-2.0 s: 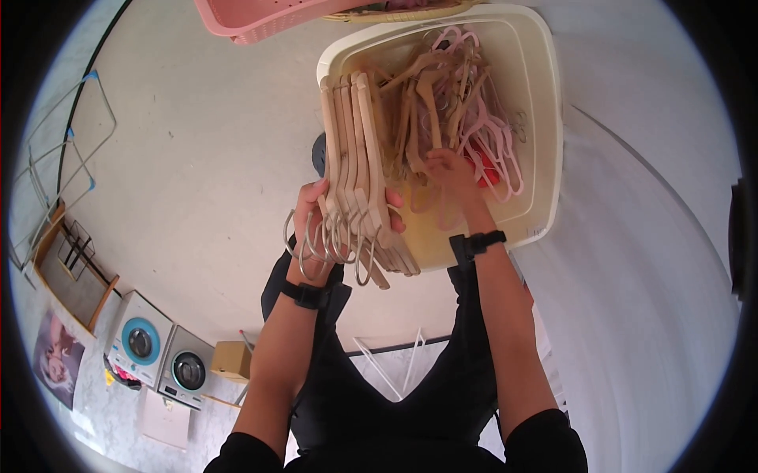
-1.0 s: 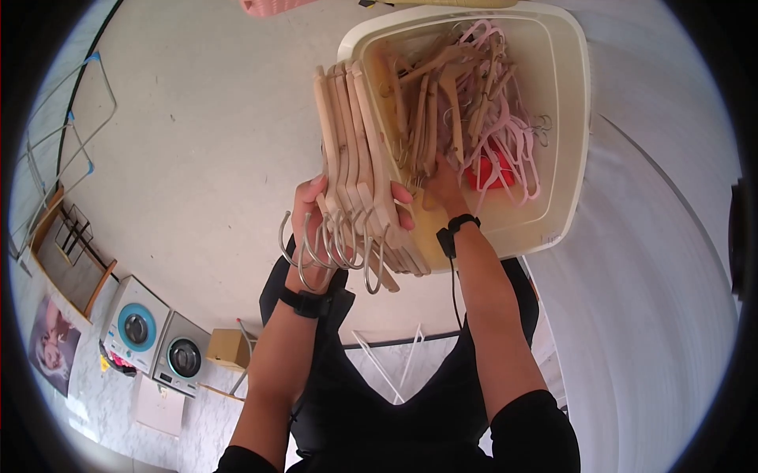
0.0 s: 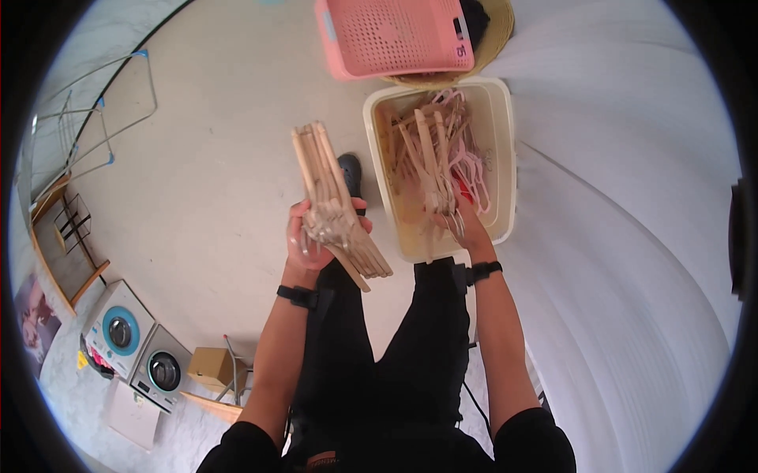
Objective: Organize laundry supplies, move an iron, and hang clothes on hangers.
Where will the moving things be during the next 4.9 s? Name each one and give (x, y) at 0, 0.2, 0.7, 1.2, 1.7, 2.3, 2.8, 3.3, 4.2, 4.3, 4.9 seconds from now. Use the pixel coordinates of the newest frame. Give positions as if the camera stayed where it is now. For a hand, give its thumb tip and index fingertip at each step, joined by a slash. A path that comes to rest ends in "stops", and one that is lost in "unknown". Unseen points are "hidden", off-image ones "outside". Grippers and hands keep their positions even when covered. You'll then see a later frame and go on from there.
large bunch of wooden hangers: (332, 209) (336, 212) (334, 262) (314, 371) (262, 381) (179, 375) (149, 365) (111, 352) (75, 313) (72, 308) (63, 307)
small bunch of wooden hangers: (436, 171) (441, 203) (356, 341) (339, 409) (244, 425) (133, 384) (110, 358) (80, 364) (58, 327) (56, 322) (50, 316)
left hand: (306, 195)/(343, 173) (304, 194)/(354, 173) (281, 234)/(334, 223) (254, 364)/(296, 353) (220, 380)/(221, 364) (162, 376)/(150, 358) (140, 368)/(127, 347) (112, 361)/(98, 341) (77, 322)/(70, 307) (75, 318)/(68, 304) (67, 317)/(61, 305)
right hand: (431, 218)/(433, 190) (438, 243)/(440, 200) (398, 286)/(395, 236) (358, 356)/(329, 319) (278, 395)/(245, 364) (166, 375)/(147, 363) (131, 347)/(122, 329) (100, 343)/(95, 334) (66, 316)/(66, 309) (64, 312)/(64, 305) (56, 303)/(57, 300)

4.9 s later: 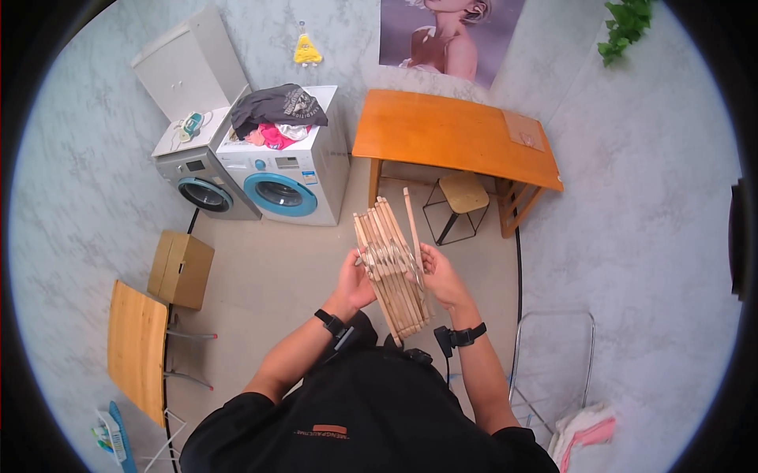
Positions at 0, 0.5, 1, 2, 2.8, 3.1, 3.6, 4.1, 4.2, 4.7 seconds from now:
large bunch of wooden hangers: (386, 268) (410, 147) (421, 101) (432, 84) (433, 89) (434, 83) (436, 83) (416, 82) stops
left hand: (364, 248)/(393, 247) (394, 166)/(418, 168) (405, 126)/(422, 125) (409, 125)/(419, 128) (422, 127)/(432, 132) (417, 131)/(428, 136) (419, 137)/(428, 143) (390, 133)/(392, 137) (364, 137)/(365, 138) (311, 132)/(308, 128)
right hand: (408, 271)/(410, 244) (434, 181)/(432, 172) (436, 139)/(432, 137) (438, 128)/(436, 129) (438, 120)/(437, 118) (445, 129)/(446, 123) (436, 145)/(438, 134) (440, 146)/(444, 137) (441, 146)/(446, 135) (439, 153)/(440, 144)

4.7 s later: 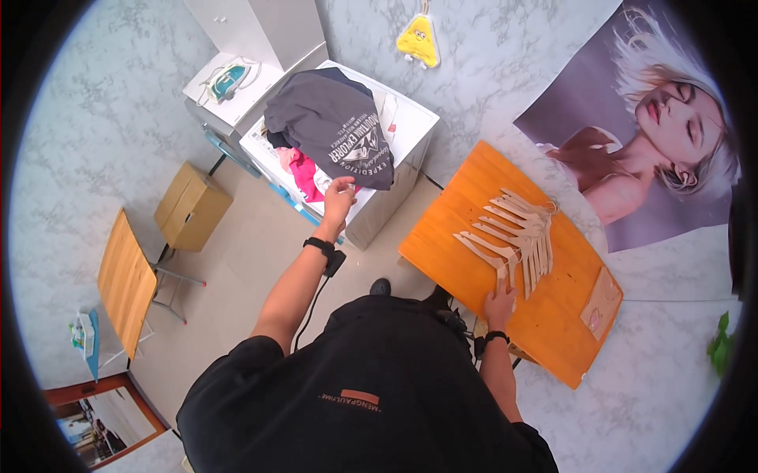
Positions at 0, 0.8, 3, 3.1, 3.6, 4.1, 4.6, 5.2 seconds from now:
gray printed T-shirt: (332, 127) (329, 117) (470, 288) (468, 288) (454, 271) (419, 285) (420, 289) (420, 291)
left hand: (352, 191)/(353, 179) (344, 124)/(345, 105) (417, 235)/(437, 228) (415, 233)/(432, 226) (390, 212)/(393, 195) (357, 264)/(395, 262) (376, 268)/(402, 263) (391, 280)/(419, 269)
right hand: (493, 293)/(503, 280) (487, 318)/(490, 311) (543, 263)/(541, 264) (540, 266)/(539, 266) (536, 269)/(541, 255) (474, 288)/(474, 283) (462, 289)/(461, 285) (492, 275)/(501, 267)

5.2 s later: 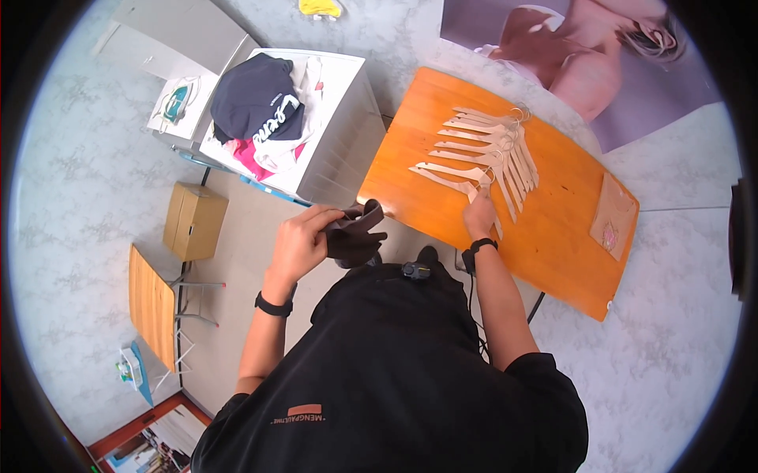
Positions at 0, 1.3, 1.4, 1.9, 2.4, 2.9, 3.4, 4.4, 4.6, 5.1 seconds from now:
single wooden hanger: (469, 189) (408, 211) (406, 208) (383, 230) (374, 247) (343, 256) (386, 297) (435, 439) (456, 472) outside
gray printed T-shirt: (355, 236) (343, 233) (341, 234) (316, 248) (325, 249) (338, 278) (354, 305) (404, 391) (420, 414) (433, 431)
left hand: (315, 232)/(339, 214) (313, 198)/(334, 176) (309, 194)/(327, 174) (286, 195)/(300, 181) (268, 209)/(284, 195) (290, 239)/(315, 204) (316, 254)/(327, 238) (370, 314)/(386, 307) (396, 317)/(418, 318) (439, 321)/(458, 332)
right hand: (473, 204)/(481, 194) (421, 218)/(421, 201) (418, 215)/(422, 200) (397, 226)/(402, 218) (411, 248)/(415, 235) (383, 257)/(400, 250) (416, 306)/(433, 281) (449, 423)/(456, 411) (462, 460)/(473, 449) outside

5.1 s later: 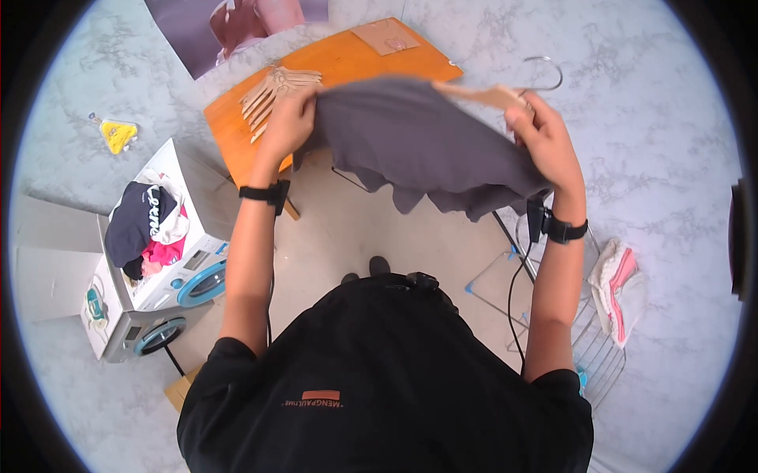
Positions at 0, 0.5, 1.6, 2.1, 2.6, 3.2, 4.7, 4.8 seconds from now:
single wooden hanger: (497, 98) (503, 111) (528, 182) (502, 213) (518, 261) (509, 256) (508, 211) (508, 209)
gray printed T-shirt: (420, 148) (431, 154) (424, 211) (430, 220) (441, 257) (450, 258) (435, 228) (435, 227)
left hand: (311, 107)/(328, 100) (299, 87)/(306, 76) (360, 196)/(366, 195) (379, 213)/(382, 183) (364, 275)/(378, 273) (372, 261)/(379, 258) (372, 229)/(379, 224) (374, 216)/(380, 212)
right hand: (505, 120)/(500, 112) (517, 124)/(514, 117) (538, 169)/(567, 154) (499, 183)/(533, 175) (496, 254)/(513, 244) (485, 262)/(491, 252) (484, 218)/(491, 220) (486, 218)/(492, 220)

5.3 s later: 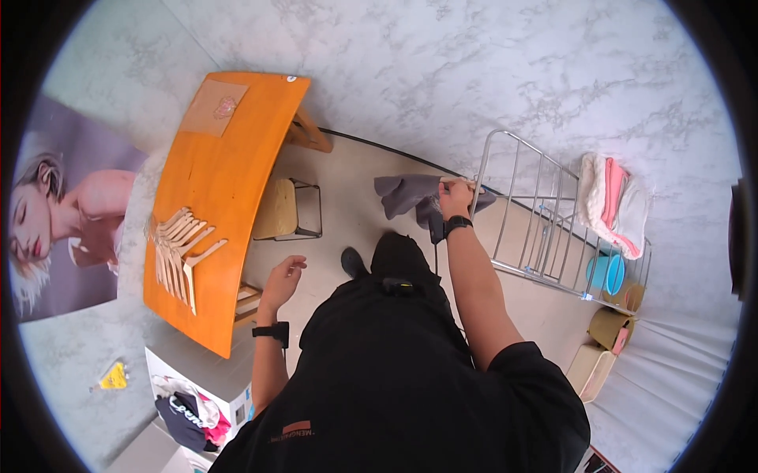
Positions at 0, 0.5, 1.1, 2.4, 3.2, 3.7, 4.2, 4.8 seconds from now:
single wooden hanger: (454, 181) (470, 140) (475, 132) (476, 145) hidden hidden hidden hidden
gray printed T-shirt: (417, 195) (425, 169) (437, 163) (444, 123) (444, 123) hidden hidden hidden
navy shirt with white lettering: (181, 420) (181, 420) (181, 420) (181, 420) (181, 420) (181, 420) (177, 419) (154, 440)
left hand: (300, 266)/(305, 257) (298, 245)/(302, 237) (307, 245)/(311, 237) (308, 353)/(304, 345) (274, 376)/(273, 370) (223, 390)/(220, 384) (194, 405)/(188, 402) (145, 462)/(139, 462)
right hand: (460, 177)/(467, 177) (469, 148)/(474, 151) (472, 145)/(476, 149) (349, 209)/(348, 209) (259, 237)/(259, 238) (210, 238)/(200, 230) (212, 229)/(203, 222) (168, 239)/(164, 238)

